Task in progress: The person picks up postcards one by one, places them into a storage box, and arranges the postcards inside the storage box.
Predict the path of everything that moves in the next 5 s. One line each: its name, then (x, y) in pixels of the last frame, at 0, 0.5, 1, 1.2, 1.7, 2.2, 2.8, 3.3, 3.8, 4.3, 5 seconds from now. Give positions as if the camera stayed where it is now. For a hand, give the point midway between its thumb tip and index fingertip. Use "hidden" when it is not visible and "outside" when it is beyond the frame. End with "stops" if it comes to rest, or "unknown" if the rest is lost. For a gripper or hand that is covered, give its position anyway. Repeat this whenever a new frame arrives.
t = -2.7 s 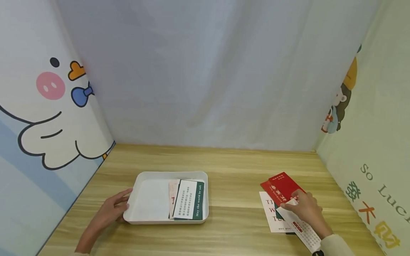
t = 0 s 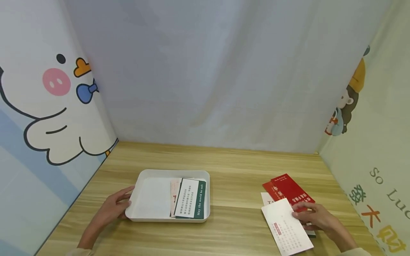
pale pink postcard with small red text: (287, 227) (279, 215) (268, 208) (262, 205) (243, 198) (222, 196) (201, 191) (194, 192) (189, 199) stops
right hand: (284, 206) (280, 198) (270, 193) (265, 190) (248, 185) (230, 185) (211, 180) (203, 180) (206, 181) (214, 182) (252, 171)

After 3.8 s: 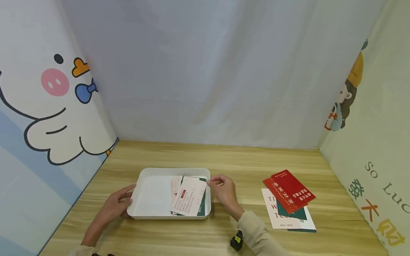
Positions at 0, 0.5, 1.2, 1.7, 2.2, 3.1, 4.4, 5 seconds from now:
dark red postcard with two lines of text: (293, 187) (293, 187) (293, 187) (293, 187) (290, 187) (290, 189) (289, 191) (280, 185)
right hand: (206, 179) (215, 179) (252, 168) (283, 165) (287, 177) (288, 186) (292, 188) (283, 181)

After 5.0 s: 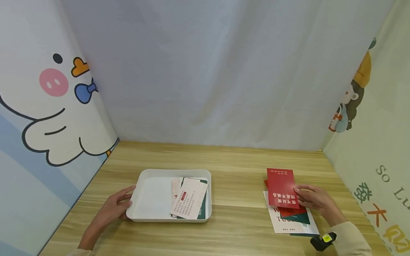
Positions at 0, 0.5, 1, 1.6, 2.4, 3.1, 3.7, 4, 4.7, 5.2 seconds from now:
dark red postcard with two lines of text: (283, 188) (253, 182) (226, 185) (201, 188) (190, 198) stops
bright red postcard with four large characters: (289, 210) (289, 210) (289, 210) (289, 210) (289, 210) (289, 210) (289, 210) (285, 200) stops
right hand: (286, 183) (259, 180) (234, 182) (211, 183) (201, 187) (220, 184) (258, 178) (277, 180) (280, 187) (282, 189)

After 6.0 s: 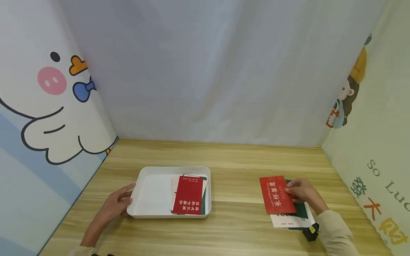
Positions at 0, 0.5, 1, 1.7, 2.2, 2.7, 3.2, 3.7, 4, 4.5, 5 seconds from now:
bright red postcard with four large characters: (277, 195) (271, 197) (261, 189) (246, 185) (229, 181) (207, 184) (195, 190) (192, 193) stops
dark green postcard with three lines of text: (299, 206) (299, 206) (299, 206) (299, 206) (299, 206) (299, 206) (299, 206) (299, 206) (299, 206) (299, 206) (289, 200)
right hand: (280, 185) (273, 185) (264, 179) (251, 175) (236, 172) (215, 175) (204, 178) (203, 180) (203, 182) (241, 179) (279, 183)

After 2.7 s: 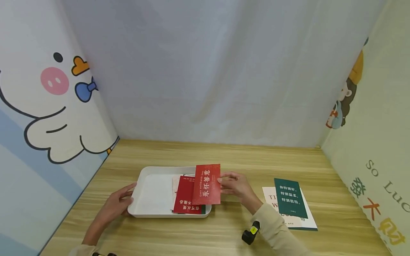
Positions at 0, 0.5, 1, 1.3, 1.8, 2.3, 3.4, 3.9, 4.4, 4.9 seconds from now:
bright red postcard with four large characters: (207, 184) (195, 190) (192, 193) stops
right hand: (216, 175) (204, 178) (203, 179) (203, 182) (241, 179) (279, 183) (287, 193) (294, 189) (295, 186) (290, 187)

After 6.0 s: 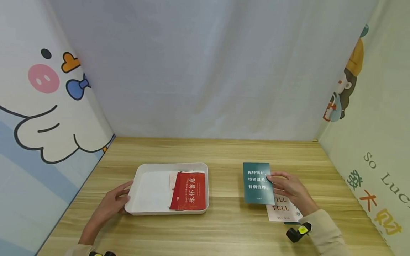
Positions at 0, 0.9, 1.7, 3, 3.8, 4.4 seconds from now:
dark green postcard with three lines of text: (258, 183) (226, 186) (199, 184) (190, 190) stops
right hand: (261, 174) (229, 174) (206, 172) (211, 171) (260, 175) (277, 184)

